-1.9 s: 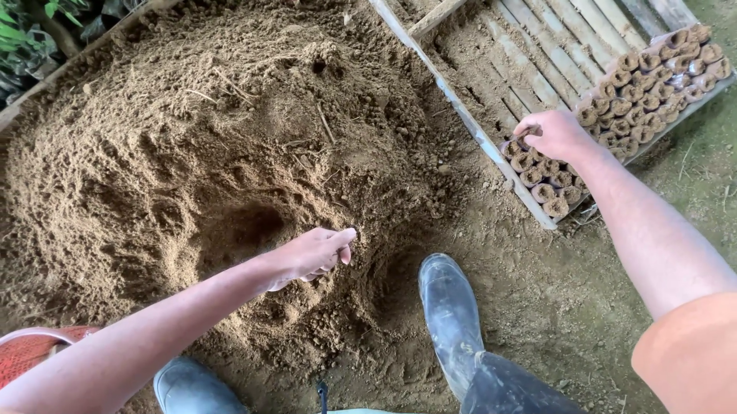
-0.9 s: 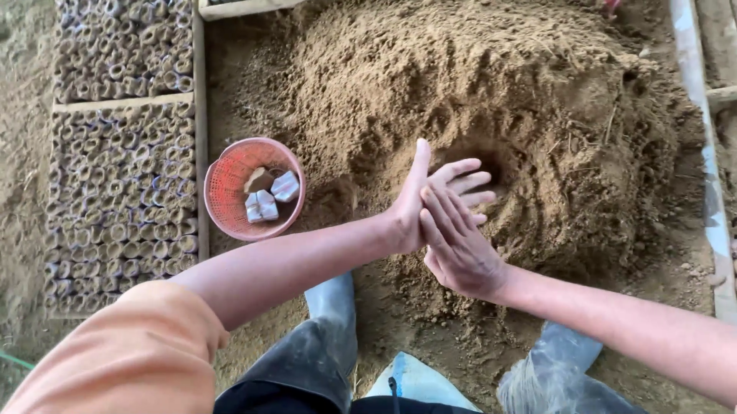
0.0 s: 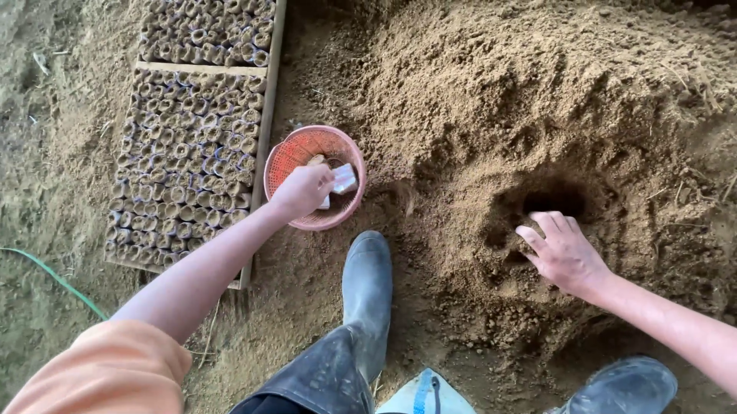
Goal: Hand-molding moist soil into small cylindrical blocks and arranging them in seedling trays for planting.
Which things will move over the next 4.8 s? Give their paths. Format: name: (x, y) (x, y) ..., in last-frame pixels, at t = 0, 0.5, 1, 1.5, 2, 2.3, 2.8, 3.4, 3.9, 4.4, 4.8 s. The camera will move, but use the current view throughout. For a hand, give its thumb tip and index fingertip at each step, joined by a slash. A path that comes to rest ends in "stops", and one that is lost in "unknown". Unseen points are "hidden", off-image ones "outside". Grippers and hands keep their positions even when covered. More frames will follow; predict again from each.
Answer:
small clear plastic seedling bag: hidden hidden hidden hidden hidden hidden (349, 174) (510, 191) (588, 216) stops
left hand: (333, 187)/(332, 181) (342, 196)/(345, 173) (359, 184)/(352, 177) (350, 172)/(348, 169) (334, 171)/(341, 160) (338, 178)/(349, 169) (348, 168)/(340, 170) (505, 187)/(505, 173) (585, 211)/(588, 202) (597, 211)/(601, 211) (585, 213)/(587, 213)
right hand: (525, 253)/(520, 231) (540, 247)/(527, 229) (537, 249)/(524, 230) (537, 248)/(524, 230) (535, 248)/(524, 231) (534, 247)/(525, 230) (529, 248)/(526, 232) (539, 219)/(542, 198) (607, 215)/(574, 207) (605, 226)/(576, 222) (606, 231)/(585, 226)

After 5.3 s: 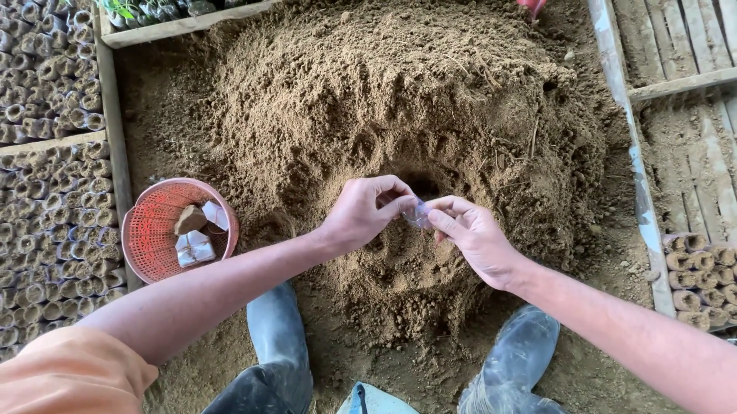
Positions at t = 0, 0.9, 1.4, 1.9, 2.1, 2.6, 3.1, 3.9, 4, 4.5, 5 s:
small clear plastic seedling bag: (417, 213) (421, 217) (418, 223) (418, 223) (415, 223) (412, 217) (376, 185) (310, 175) (306, 175) (297, 181) (324, 186)
left hand: (416, 200)/(416, 203) (415, 196)/(423, 193) (422, 213)/(420, 190) (420, 222)/(419, 199) (413, 215)/(414, 196) (408, 210)/(408, 190) (362, 170)/(354, 130) (283, 152)/(278, 124) (276, 150)/(273, 122) (265, 151)/(266, 125) (299, 154)/(304, 127)
right hand: (434, 216)/(423, 210) (436, 208)/(435, 215) (428, 217)/(429, 220) (426, 217)/(426, 221) (422, 219)/(424, 208) (407, 231)/(414, 185) (406, 244)/(423, 178) (406, 225)/(385, 211) (409, 221)/(389, 202) (384, 212)/(373, 200) (387, 236)/(372, 226)

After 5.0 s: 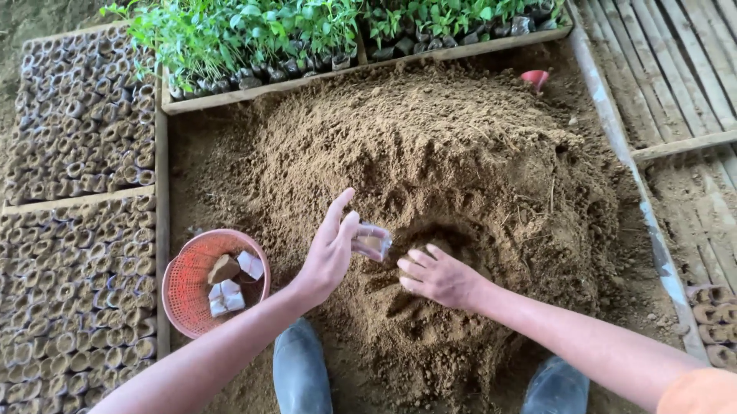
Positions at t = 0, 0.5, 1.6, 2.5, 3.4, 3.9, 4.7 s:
small clear plastic seedling bag: (371, 241) (397, 259) (432, 260) (423, 271) (414, 266) (414, 266) (428, 265)
left hand: (351, 213)/(352, 189) (388, 239)/(394, 211) (434, 298)/(429, 290) (432, 296)/(420, 298) (425, 302)/(417, 294) (426, 305)/(418, 292) (444, 296)/(433, 283)
right hand: (416, 288)/(402, 278) (457, 266)/(430, 254) (455, 269)/(435, 236) (445, 285)/(422, 259) (441, 278)/(429, 247) (449, 295)/(440, 240) (449, 270)/(422, 246)

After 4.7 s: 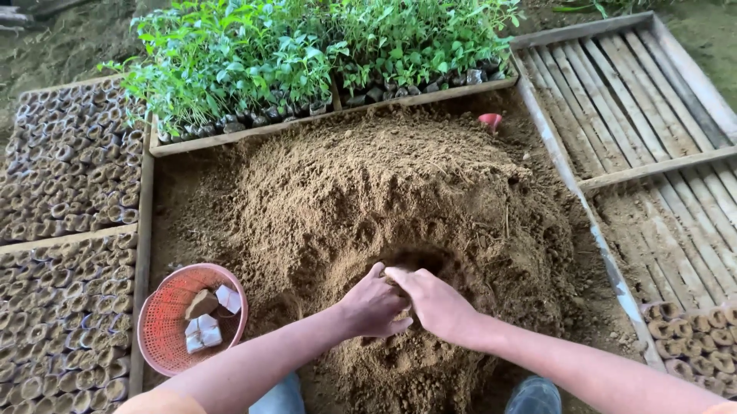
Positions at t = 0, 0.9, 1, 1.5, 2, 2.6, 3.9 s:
left hand: (412, 319)/(403, 308) (400, 326)/(390, 322) (402, 326)/(393, 318) (398, 329)/(391, 319) (399, 324)/(387, 319) (394, 329)/(388, 321) (400, 324)/(389, 316)
right hand: (414, 293)/(390, 271) (409, 303)/(392, 271) (412, 306)/(386, 281) (429, 307)/(409, 288) (416, 299)/(389, 280) (419, 299)/(415, 283) (417, 319)/(393, 283)

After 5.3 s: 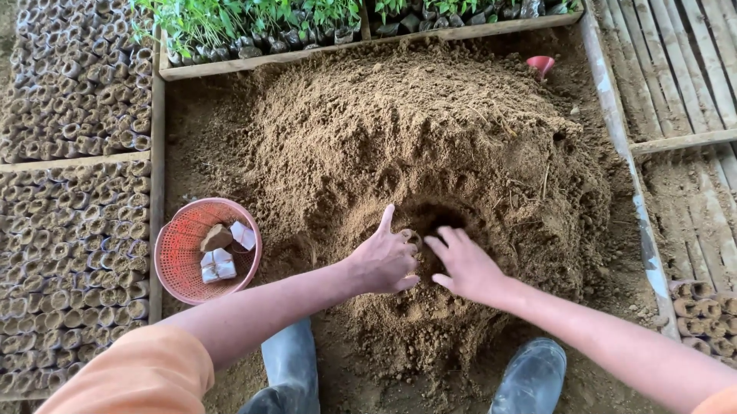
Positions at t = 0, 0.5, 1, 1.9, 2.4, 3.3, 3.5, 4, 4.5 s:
small clear plastic seedling bag: (410, 241) (409, 239) (410, 241) (409, 242) (405, 247) (382, 252) (384, 253) stops
left hand: (412, 279)/(401, 269) (414, 272)/(402, 267) (410, 273)/(397, 269) (408, 272)/(399, 264) (404, 278)/(397, 269) (384, 283)/(376, 273) (386, 282)/(379, 272) stops
right hand: (438, 279)/(431, 241) (427, 252)/(416, 228) (440, 275)/(436, 247) (438, 247)/(433, 226) (420, 243)/(419, 231) (410, 243)/(415, 235) (416, 236)/(418, 239) (456, 224)/(451, 232) (419, 256)/(404, 245)

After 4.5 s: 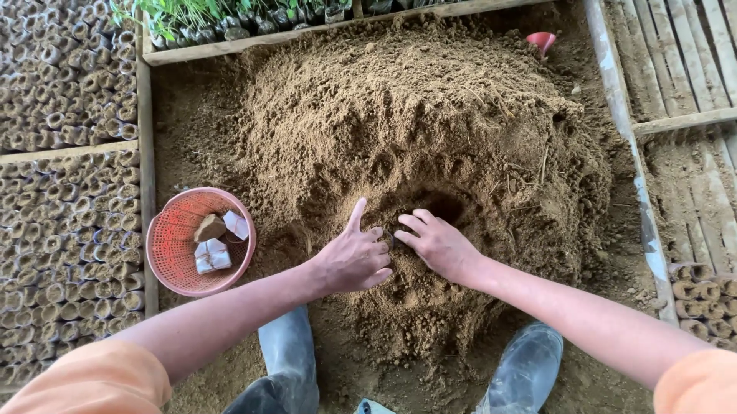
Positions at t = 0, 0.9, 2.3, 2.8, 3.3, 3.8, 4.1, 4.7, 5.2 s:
small clear plastic seedling bag: (385, 240) (403, 233) (408, 230) (391, 222) (403, 228) (408, 233) (406, 233) (408, 225) (408, 222)
left hand: (387, 271)/(375, 261) (407, 261)/(398, 254) (397, 206)/(425, 232) (385, 204)/(407, 221) (397, 213)/(410, 235) (403, 212)/(413, 228) (404, 215)/(412, 232) (407, 205)/(426, 219) (414, 202)/(422, 228)
right hand: (416, 243)/(400, 232) (454, 200)/(426, 200) (420, 240)/(411, 233) (407, 262)/(408, 231) (434, 209)/(431, 203) (433, 224)/(413, 209) (429, 236)/(408, 223) (421, 228)/(419, 225) (413, 234)/(416, 228)

